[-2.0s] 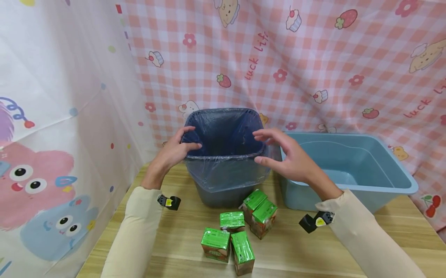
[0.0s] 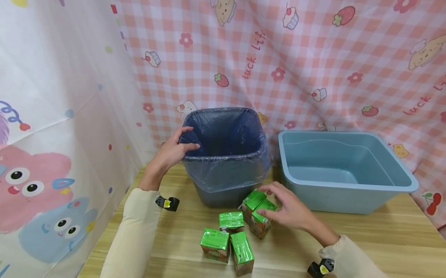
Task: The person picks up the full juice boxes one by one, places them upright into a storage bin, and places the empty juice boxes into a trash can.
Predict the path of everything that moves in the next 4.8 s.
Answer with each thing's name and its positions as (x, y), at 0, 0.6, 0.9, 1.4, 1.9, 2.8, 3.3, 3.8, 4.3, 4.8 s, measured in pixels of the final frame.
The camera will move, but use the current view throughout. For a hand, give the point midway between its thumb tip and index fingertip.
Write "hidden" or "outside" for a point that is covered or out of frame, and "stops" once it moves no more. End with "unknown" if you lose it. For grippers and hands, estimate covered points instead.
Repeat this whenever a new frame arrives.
green-topped juice box: (252, 205) (252, 205) (252, 204) (252, 205) (252, 203) (255, 201) (257, 199) (262, 194) (264, 191) (266, 186)
right hand: (255, 198) (251, 196) (248, 194) (248, 195) (248, 193) (252, 192) (257, 186) (261, 182) (264, 179) (266, 174)

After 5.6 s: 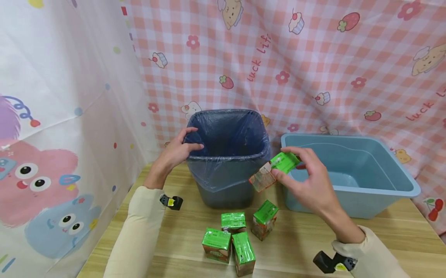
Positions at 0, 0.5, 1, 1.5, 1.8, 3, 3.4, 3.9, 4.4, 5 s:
green-topped juice box: (275, 171) (277, 161) (283, 151) (281, 140) (278, 133) (254, 125) (248, 127) (240, 130) (235, 133) (235, 138)
right hand: (274, 160) (277, 149) (283, 140) (283, 129) (281, 121) (254, 113) (246, 114) (239, 117) (232, 121) (232, 128)

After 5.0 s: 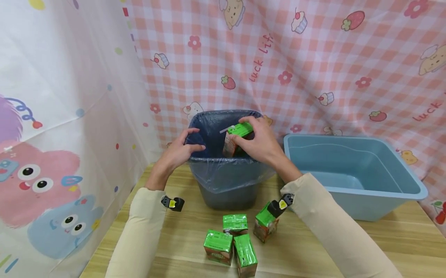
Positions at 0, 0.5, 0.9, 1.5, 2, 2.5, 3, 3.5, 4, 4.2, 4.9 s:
green-topped juice box: (237, 139) (238, 139) (237, 139) (235, 154) hidden hidden hidden hidden hidden hidden hidden
right hand: (233, 128) (233, 129) (233, 129) (232, 128) (235, 127) (236, 132) (237, 140) (239, 148) (244, 152) (246, 156) (250, 184)

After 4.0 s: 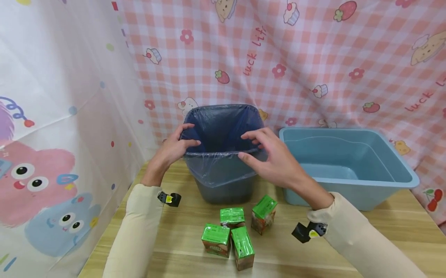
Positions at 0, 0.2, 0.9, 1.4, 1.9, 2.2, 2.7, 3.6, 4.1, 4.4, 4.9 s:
right hand: (238, 147) (241, 151) (245, 177) (246, 197) (242, 222) (239, 230) (236, 241) (234, 243) (233, 244) (234, 241) (236, 238)

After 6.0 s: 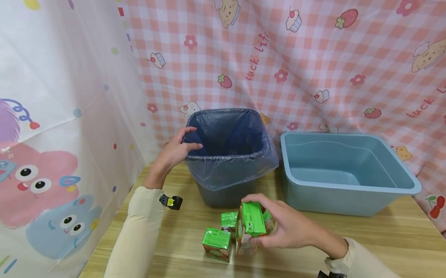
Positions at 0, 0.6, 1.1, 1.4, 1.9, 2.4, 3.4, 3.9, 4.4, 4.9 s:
green-topped juice box: (250, 229) (255, 206) (257, 184) (258, 175) (258, 159) (256, 145) (250, 125) (247, 122) (241, 121) (238, 123)
right hand: (245, 216) (250, 195) (256, 174) (259, 164) (261, 148) (261, 134) (256, 114) (252, 110) (246, 109) (242, 111)

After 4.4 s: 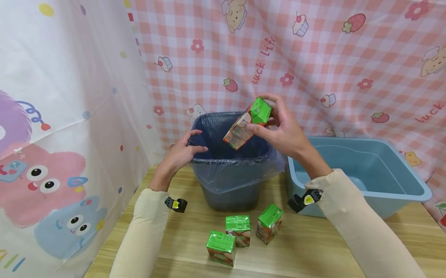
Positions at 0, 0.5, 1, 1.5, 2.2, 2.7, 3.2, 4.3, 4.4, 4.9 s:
green-topped juice box: (247, 124) (244, 126) (241, 129) (236, 133) (233, 137) (234, 139) (236, 155) hidden hidden hidden
right hand: (252, 113) (248, 114) (242, 118) (236, 123) (233, 129) (232, 131) (232, 131) (238, 127) (240, 127) (262, 127)

